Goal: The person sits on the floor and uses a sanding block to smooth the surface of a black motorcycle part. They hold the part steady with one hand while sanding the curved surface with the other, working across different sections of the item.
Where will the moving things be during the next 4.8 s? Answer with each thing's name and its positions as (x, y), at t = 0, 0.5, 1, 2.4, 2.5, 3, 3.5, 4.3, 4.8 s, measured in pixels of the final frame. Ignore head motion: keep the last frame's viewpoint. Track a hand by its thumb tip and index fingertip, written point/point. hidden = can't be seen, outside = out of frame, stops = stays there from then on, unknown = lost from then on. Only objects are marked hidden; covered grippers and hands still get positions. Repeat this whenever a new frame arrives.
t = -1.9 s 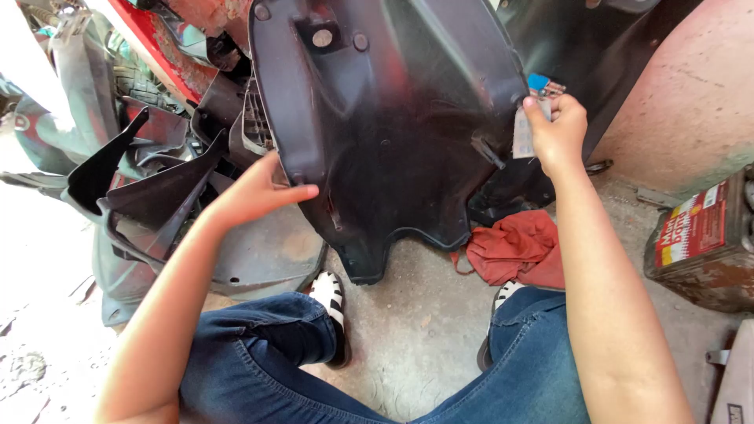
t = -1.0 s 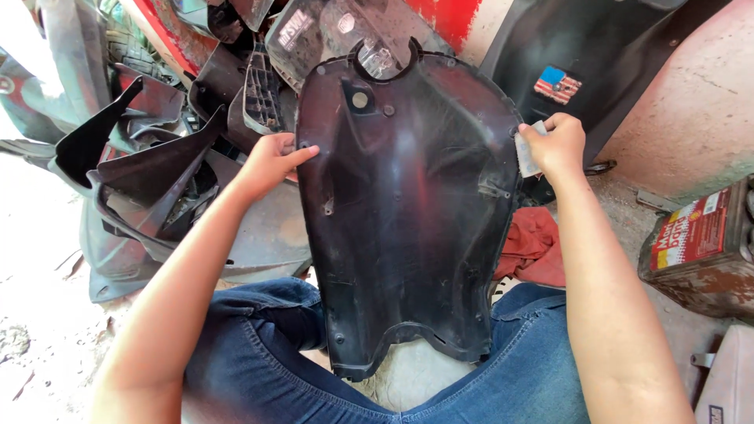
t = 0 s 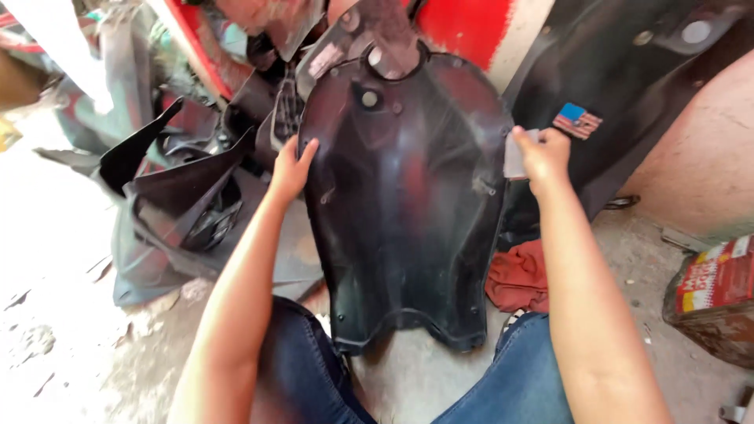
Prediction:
small folded gray sandpaper: (520, 154) (522, 155) (556, 140) (399, 222) (398, 225) (393, 246) (388, 248) (400, 208) (397, 217)
left hand: (315, 141)/(308, 134) (302, 138)/(294, 150) (309, 141)/(299, 142) (391, 228)/(394, 216) (391, 231)/(395, 218) (376, 252)/(388, 237) (379, 244)/(377, 235) (399, 228)/(393, 213) (387, 209)/(384, 204)
right hand: (516, 130)/(524, 140) (517, 130)/(522, 144) (567, 110)/(570, 130) (421, 217)/(421, 212) (421, 223)/(416, 206) (446, 191)/(417, 190) (430, 221)/(411, 221) (404, 215)/(402, 202) (402, 224)/(402, 209)

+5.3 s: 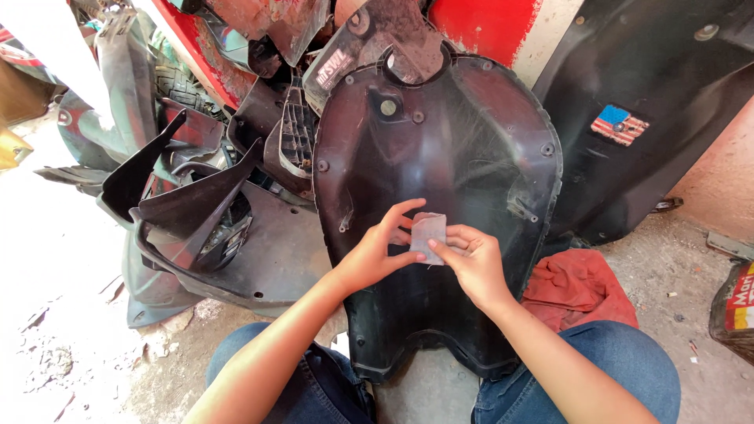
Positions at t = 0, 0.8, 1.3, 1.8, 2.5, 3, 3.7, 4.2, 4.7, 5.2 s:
black plastic motorcycle leg shield panel: (432, 212) (432, 212) (432, 212) (432, 212) (432, 212) (432, 212) (438, 229) (436, 227) (444, 216) (454, 204)
small folded gray sandpaper: (428, 238) (429, 238) (420, 246) (413, 246) (405, 264) (407, 264) (434, 242) (445, 154) (386, 159) (377, 150)
left hand: (421, 259)/(421, 204) (419, 265)/(430, 212) (405, 225)/(404, 207) (399, 223)/(393, 206) (412, 242)/(416, 245) (414, 243)/(415, 244) (373, 196)/(373, 173) (361, 195)/(354, 159) (361, 195)/(346, 155) (364, 196)/(345, 151)
right hand: (433, 244)/(431, 234) (436, 242)/(437, 223) (426, 250)/(428, 231) (419, 262)/(413, 246) (414, 273)/(408, 258) (413, 272)/(408, 261) (435, 249)/(440, 233) (441, 157)/(447, 157) (382, 171)/(387, 155) (371, 157)/(380, 142)

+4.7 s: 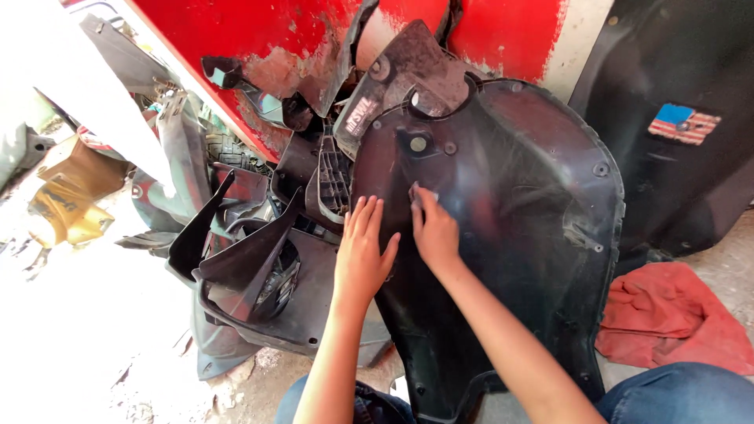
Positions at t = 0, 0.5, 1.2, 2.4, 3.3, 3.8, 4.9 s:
black plastic motorcycle leg shield panel: (483, 247) (493, 233) (488, 246) (491, 242) (491, 247) (510, 219) (483, 214)
small folded gray sandpaper: (418, 194) (407, 187) (406, 202) (423, 191) (528, 167) (590, 161) (644, 171)
left hand: (396, 236)/(377, 200) (399, 236)/(375, 197) (402, 241)/(372, 195) (416, 247)/(373, 194) (353, 239)/(371, 245) (374, 307)/(385, 315) (340, 264)/(340, 253)
right hand: (415, 207)/(418, 190) (402, 196)/(410, 179) (395, 218)/(398, 195) (413, 199)/(417, 182) (537, 181)/(539, 150) (607, 181)/(613, 149) (659, 192)/(655, 196)

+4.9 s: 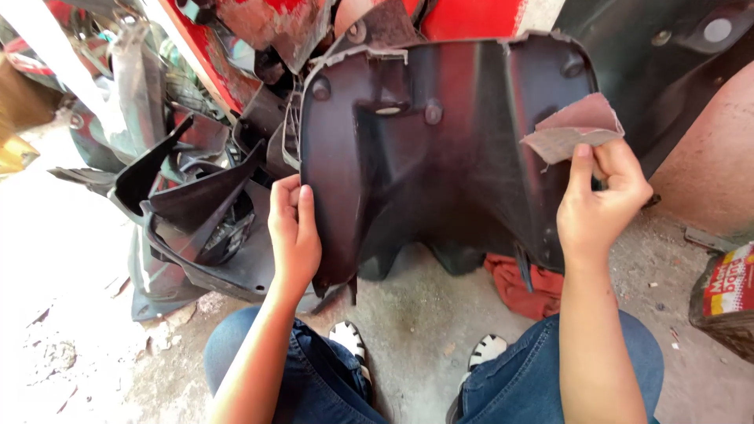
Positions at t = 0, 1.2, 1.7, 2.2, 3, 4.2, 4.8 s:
black plastic motorcycle leg shield panel: (442, 159) (452, 165) (456, 156) (466, 161) (469, 155) stops
small folded gray sandpaper: (574, 130) (408, 157) (387, 155) (382, 147) (378, 139) (374, 143) (379, 136)
left hand: (306, 189)/(306, 181) (356, 115)/(358, 76) (356, 113)/(354, 68) (383, 136)/(399, 94) (384, 154)/(389, 80) (381, 148)/(381, 75) (385, 149)/(384, 77)
right hand: (582, 147)/(579, 152) (410, 160)/(420, 164) (380, 177)/(383, 153) (369, 176)/(379, 146) (367, 159)/(377, 134) (379, 166)/(379, 135) (382, 161)/(377, 129)

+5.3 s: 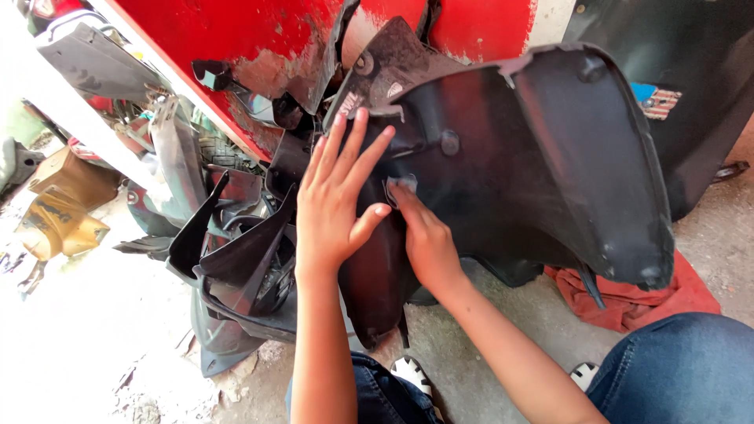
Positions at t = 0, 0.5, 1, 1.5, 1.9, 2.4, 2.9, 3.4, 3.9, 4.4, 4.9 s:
small folded gray sandpaper: (401, 190) (382, 190) (382, 179) (400, 206) (399, 224) (407, 228) (401, 242) (399, 250) (411, 253) (397, 288) (415, 237)
left hand: (402, 207)/(385, 125) (393, 210)/(379, 122) (382, 205)/(369, 122) (389, 192)/(369, 121) (386, 187)/(366, 118) (390, 174)/(368, 119) (379, 175)/(375, 124) (373, 172)/(376, 127) stops
right hand: (411, 222)/(395, 190) (396, 216)/(382, 183) (400, 201)/(383, 170) (411, 230)/(396, 200) (412, 243)/(398, 214) (415, 255)/(400, 229) (416, 263)/(404, 231) (415, 277)/(396, 252) (421, 279)/(414, 245) (403, 311)/(405, 273) (421, 271)/(409, 238)

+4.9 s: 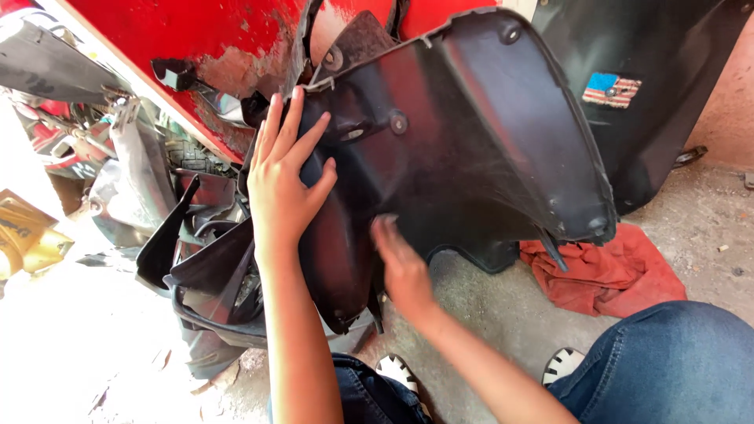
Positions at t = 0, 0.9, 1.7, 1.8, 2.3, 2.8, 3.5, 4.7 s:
small folded gray sandpaper: (383, 227) (396, 167) (388, 156) (391, 149) (371, 157) (381, 166) (403, 152) (375, 171)
left hand: (328, 163)/(327, 115) (329, 163)/(326, 117) (331, 166)/(326, 119) (332, 165)/(329, 119) (330, 167)/(326, 123) (328, 160)/(322, 116) (326, 154)/(319, 109) (326, 166)/(296, 114)
right hand: (390, 261)/(377, 229) (400, 190)/(381, 168) (388, 184)/(368, 162) (389, 173)/(374, 148) (382, 183)/(359, 156) (386, 200)/(367, 167) (409, 180)/(382, 156) (384, 191)/(361, 161)

